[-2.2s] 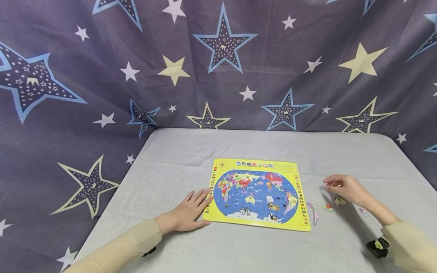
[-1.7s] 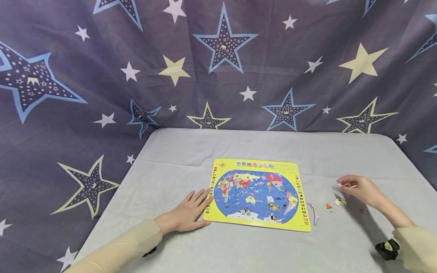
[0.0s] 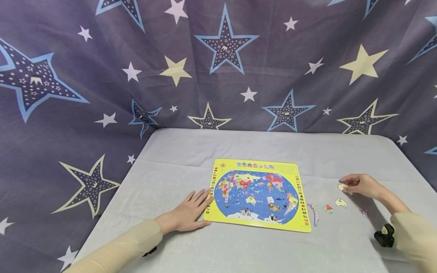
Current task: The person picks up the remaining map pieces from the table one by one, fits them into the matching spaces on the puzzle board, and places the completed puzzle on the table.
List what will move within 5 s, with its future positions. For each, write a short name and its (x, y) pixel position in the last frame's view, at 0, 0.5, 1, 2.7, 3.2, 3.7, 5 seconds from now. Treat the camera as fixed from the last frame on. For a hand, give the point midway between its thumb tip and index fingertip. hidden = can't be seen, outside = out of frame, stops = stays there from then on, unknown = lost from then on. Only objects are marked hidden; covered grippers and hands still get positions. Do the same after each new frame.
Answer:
pale yellow map piece: (342, 187) (343, 186) (343, 186) (340, 185) (333, 186) (323, 187) (303, 193)
right hand: (336, 186) (336, 187) (336, 187) (333, 184) (326, 184) (317, 185) (298, 191)

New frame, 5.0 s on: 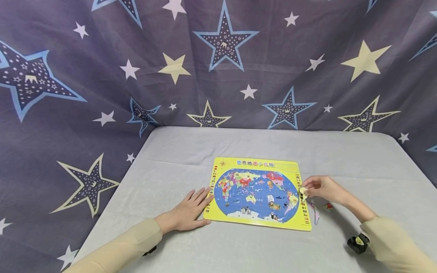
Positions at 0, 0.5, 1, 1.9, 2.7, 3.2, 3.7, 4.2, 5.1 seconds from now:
pale yellow map piece: (303, 192) (297, 194) (295, 195) (293, 198) stops
right hand: (298, 189) (293, 191) (290, 192) (287, 195) (285, 198) stops

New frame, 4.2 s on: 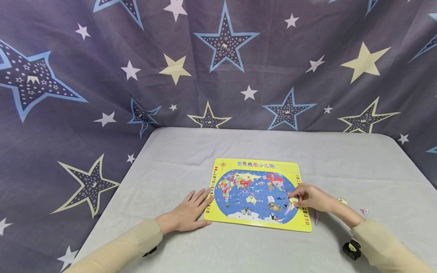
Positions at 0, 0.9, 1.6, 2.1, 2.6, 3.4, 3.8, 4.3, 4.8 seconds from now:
right hand: (286, 200) (286, 200) (287, 204) (288, 204) (289, 203) (291, 202) (299, 198) (313, 194) (320, 198)

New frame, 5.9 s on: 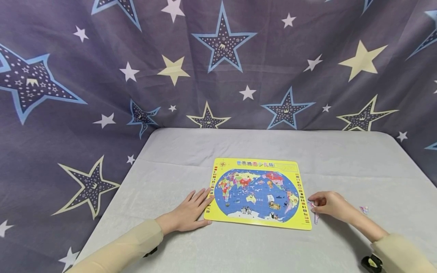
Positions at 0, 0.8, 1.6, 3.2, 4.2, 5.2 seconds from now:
long pink map piece: (315, 212) (316, 213) (317, 211) (292, 202) (291, 203) (290, 205)
right hand: (304, 204) (304, 204) (307, 201) (287, 192) (283, 195) (283, 200)

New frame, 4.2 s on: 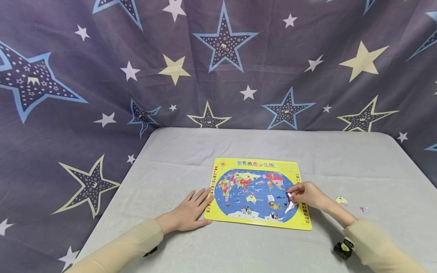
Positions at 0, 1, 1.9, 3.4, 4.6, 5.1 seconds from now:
right hand: (283, 195) (283, 200) (286, 199) (321, 196) (321, 205) (321, 206)

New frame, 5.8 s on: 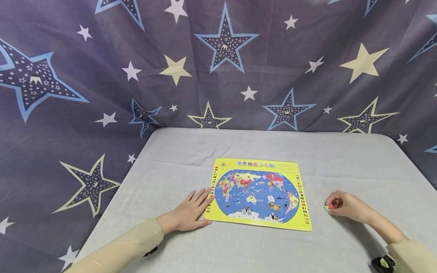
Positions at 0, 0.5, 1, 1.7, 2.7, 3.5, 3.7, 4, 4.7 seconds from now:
red and green map piece: (329, 207) (328, 206) (321, 200) (306, 193) (278, 187) (252, 188) (247, 187) (240, 187) (231, 189)
right hand: (321, 208) (320, 209) (315, 199) (300, 192) (273, 185) (247, 186) (243, 186) (236, 186) (227, 186)

